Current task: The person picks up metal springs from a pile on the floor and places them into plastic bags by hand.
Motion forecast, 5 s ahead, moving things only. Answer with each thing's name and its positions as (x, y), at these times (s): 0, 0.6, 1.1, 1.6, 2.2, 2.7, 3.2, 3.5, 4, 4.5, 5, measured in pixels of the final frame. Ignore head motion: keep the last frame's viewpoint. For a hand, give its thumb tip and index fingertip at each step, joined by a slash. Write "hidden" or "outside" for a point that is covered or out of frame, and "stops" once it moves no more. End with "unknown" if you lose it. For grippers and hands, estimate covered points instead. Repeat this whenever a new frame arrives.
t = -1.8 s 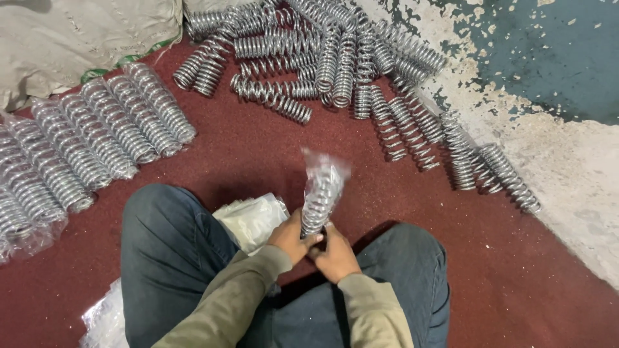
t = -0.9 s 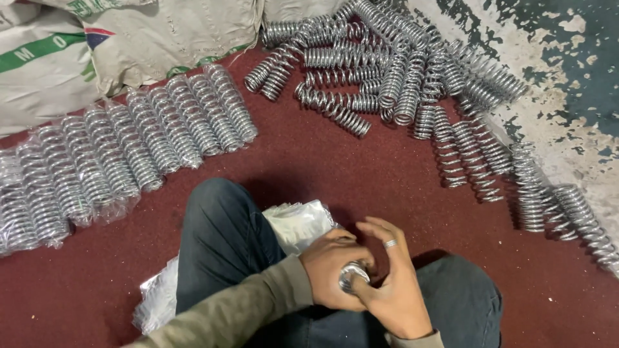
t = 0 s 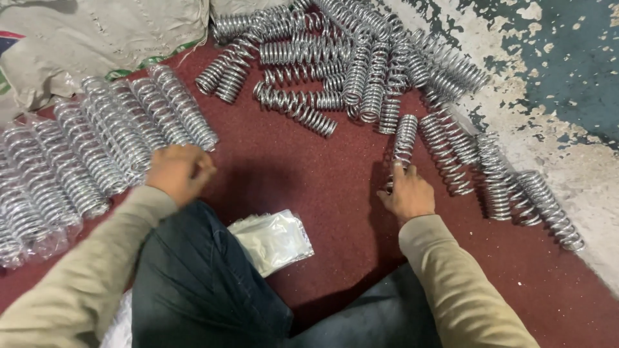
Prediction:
chrome coil spring: (402, 150) (330, 224) (342, 243) (342, 243) (334, 241) (336, 243) (336, 241) (337, 243) (339, 253) (331, 249) (116, 134)
clear plastic bag: (273, 242) (267, 175) (327, 334) (306, 321) (327, 260) (330, 260) (345, 240) (341, 241) (344, 254) (332, 254) (115, 136)
left hand: (210, 171)/(207, 167) (256, 167)/(254, 165) (329, 290)/(339, 293) (311, 262)/(316, 284) (317, 234)/(316, 236) (321, 224)/(319, 232) (304, 237)/(310, 223) (328, 257)/(330, 232) (349, 282)/(339, 256) (312, 257)/(310, 235) (156, 168)/(93, 136)
right hand: (380, 195)/(396, 170) (311, 214)/(338, 209) (370, 299)/(365, 297) (343, 287)/(339, 295) (341, 234)/(342, 232) (339, 267)/(346, 219) (415, 248)/(391, 232) (337, 268)/(336, 245) (354, 265)/(339, 262) (358, 253)/(347, 243) (396, 270)/(391, 272)

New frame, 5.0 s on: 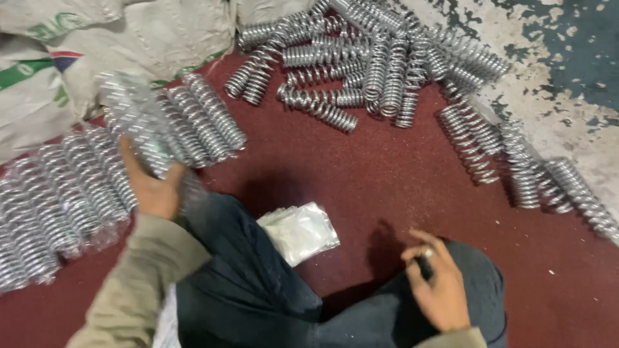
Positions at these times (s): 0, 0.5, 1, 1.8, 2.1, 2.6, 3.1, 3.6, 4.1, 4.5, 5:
chrome coil spring: (143, 130) (174, 117) stops
chrome coil spring: (468, 145) (450, 146) (387, 211) (375, 223) (375, 223) (375, 223) (368, 215) (360, 219) (362, 222) (403, 269) (279, 219)
clear plastic bag: (143, 130) (174, 117) stops
clear plastic bag: hidden (294, 237) (297, 205) (344, 295) (330, 310) (333, 297) (364, 232) (366, 205) (366, 218) (407, 270) (282, 219)
left hand: (178, 165)/(122, 137) (237, 195)/(235, 183) (278, 194)/(274, 193) (353, 271)/(365, 256) (365, 280)/(362, 310) (347, 239)/(347, 254) (357, 196)/(354, 205) (343, 235)/(347, 207) (354, 275)/(334, 224) (394, 267)/(386, 271) (259, 234)/(261, 210)
right hand: (409, 258)/(404, 260) (440, 191)/(440, 186) (378, 187)/(386, 196) (387, 264)/(379, 267) (406, 258)/(403, 279) (373, 272)/(370, 273) (388, 209)/(378, 214) (369, 236)/(368, 213) (363, 253)/(354, 239) (386, 264)/(393, 250) (290, 286)/(293, 235)

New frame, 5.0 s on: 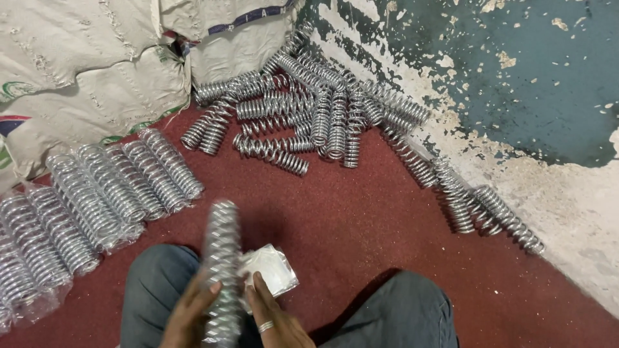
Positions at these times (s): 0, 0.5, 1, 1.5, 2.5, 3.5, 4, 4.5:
chrome coil spring: (222, 274) (30, 238) (38, 230) stops
chrome coil spring: (454, 196) (452, 207) (417, 219) (316, 269) (307, 275) (314, 264) (303, 276) (309, 325)
clear plastic bag: (222, 274) (30, 238) (38, 230) stops
clear plastic bag: hidden hidden (255, 290) (244, 233) outside (315, 260) (303, 276) (302, 324)
left hand: (218, 287)/(221, 261) (50, 250)/(22, 234) (251, 282)/(237, 262) (234, 226)/(231, 228) (292, 324)/outside (290, 283)/(291, 255) (312, 325)/(291, 280) (338, 329)/(345, 329)
right hand: (247, 339)/(249, 284) (445, 230)/(482, 219) (409, 224)/(416, 237) (302, 284)/(305, 260) (320, 320)/(323, 329) (327, 281)/(325, 264) (313, 328)/(311, 283) (337, 329)/(342, 301)

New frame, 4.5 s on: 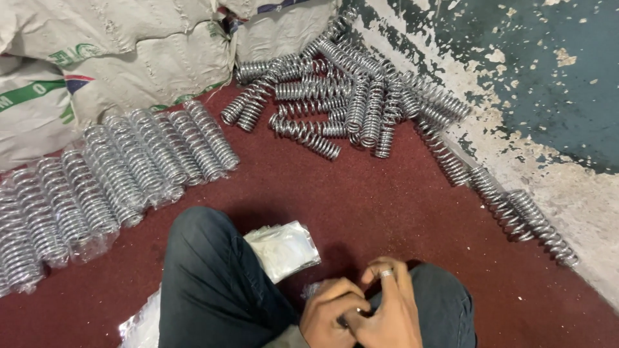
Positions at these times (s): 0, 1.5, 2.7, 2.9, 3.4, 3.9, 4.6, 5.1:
chrome coil spring: (334, 302) (141, 165) stops
chrome coil spring: (308, 138) (299, 153) (334, 169) (375, 156) (338, 250) (343, 261) (343, 261) (337, 258)
chrome coil spring: (315, 129) (316, 151) (334, 185) (340, 180) stops
clear plastic bag: (329, 298) (133, 164) (133, 164) (133, 164) (133, 164) (133, 164) hidden hidden
clear plastic bag: hidden (283, 260) (283, 260) (283, 260) (284, 245) (315, 326) (356, 295) (339, 256)
left hand: (360, 311)/(368, 311) (244, 238)/(241, 232) (244, 243)/(241, 238) (251, 241)/(245, 240) (263, 228)/(268, 231) (290, 283)/(317, 295) (336, 251)/(341, 250) (315, 248)/(312, 252)
right hand: (358, 311)/(365, 285) (297, 174)/(313, 148) (332, 193)/(363, 196) (349, 180)/(354, 184) (317, 258)/(327, 245) (355, 282)/(346, 284) (368, 251)/(365, 256) (339, 256)/(343, 253)

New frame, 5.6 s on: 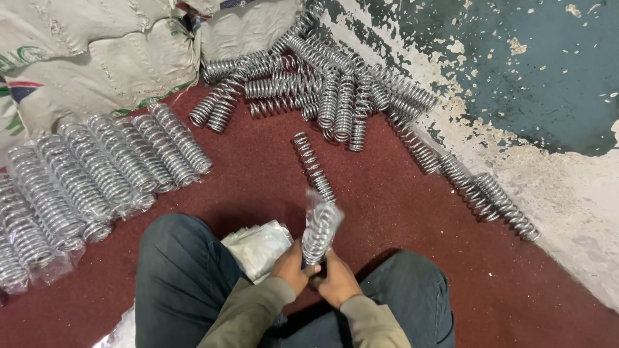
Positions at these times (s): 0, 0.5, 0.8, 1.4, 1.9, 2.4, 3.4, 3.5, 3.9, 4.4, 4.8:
chrome coil spring: (319, 232) (318, 260) (326, 288) outside (28, 206) stops
chrome coil spring: (314, 168) (314, 168) (314, 168) (319, 176) (328, 189) (319, 235) (321, 247) (321, 247) (321, 247) (322, 237) (324, 242)
clear plastic bag: (321, 226) (318, 258) (326, 288) outside (28, 206) stops
clear plastic bag: hidden hidden hidden (270, 262) (266, 249) (266, 217) (313, 339) (316, 339) (322, 290) (319, 236) (326, 242)
left hand: (316, 267)/(310, 242) (325, 260)/(333, 242) (359, 320)/(344, 270) (50, 228)/outside (268, 223)/(254, 229) (255, 189)/(261, 177) (316, 306)/(319, 307) (317, 323)/(327, 329) (317, 239)/(314, 251) (302, 241)/(300, 239) (320, 264)/(310, 239)
right hand: (316, 278)/(316, 254) (311, 276)/(306, 275) (354, 287)/(334, 267) (330, 202)/(338, 184) (309, 216)/(318, 208) (297, 241)/(317, 215) (324, 291)/(334, 304) (348, 281)/(346, 306) (347, 248)/(341, 248) (328, 243)/(332, 240) (330, 262)/(329, 245)

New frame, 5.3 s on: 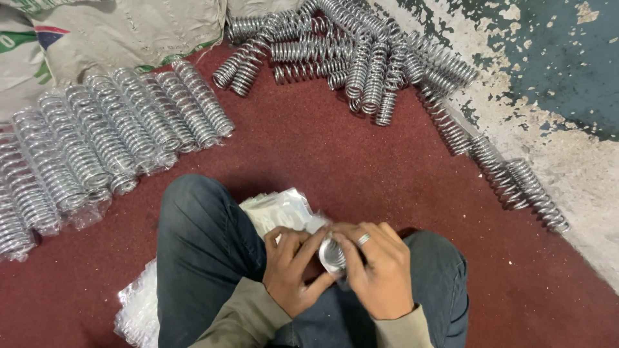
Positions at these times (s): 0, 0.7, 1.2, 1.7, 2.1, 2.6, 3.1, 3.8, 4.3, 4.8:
chrome coil spring: (329, 249) (264, 244) hidden hidden hidden hidden hidden hidden hidden hidden
chrome coil spring: (498, 173) (498, 173) (498, 173) (481, 180) (479, 184) (463, 162) (372, 71) (419, 142) stops
chrome coil spring: (538, 195) (538, 195) (538, 195) (512, 193) (505, 197) (470, 102) (392, 138) (358, 203) (332, 226) (337, 233)
clear plastic bag: (327, 246) (264, 243) hidden hidden hidden hidden hidden hidden hidden hidden
clear plastic bag: hidden hidden (254, 240) (254, 240) (254, 240) (254, 240) (254, 240) (274, 220) (287, 181) (321, 327)
left hand: (342, 272)/(327, 228) (231, 249)/(260, 241) unknown
right hand: (342, 232)/(334, 233) (277, 275)/(270, 245) (476, 214)/(492, 209) (477, 217)/(536, 211) (471, 227)/(510, 222) (459, 174)/(465, 162) (360, 162)/(398, 151) (371, 187)/(365, 198) (348, 212)/(364, 192) (351, 312)/(332, 256)

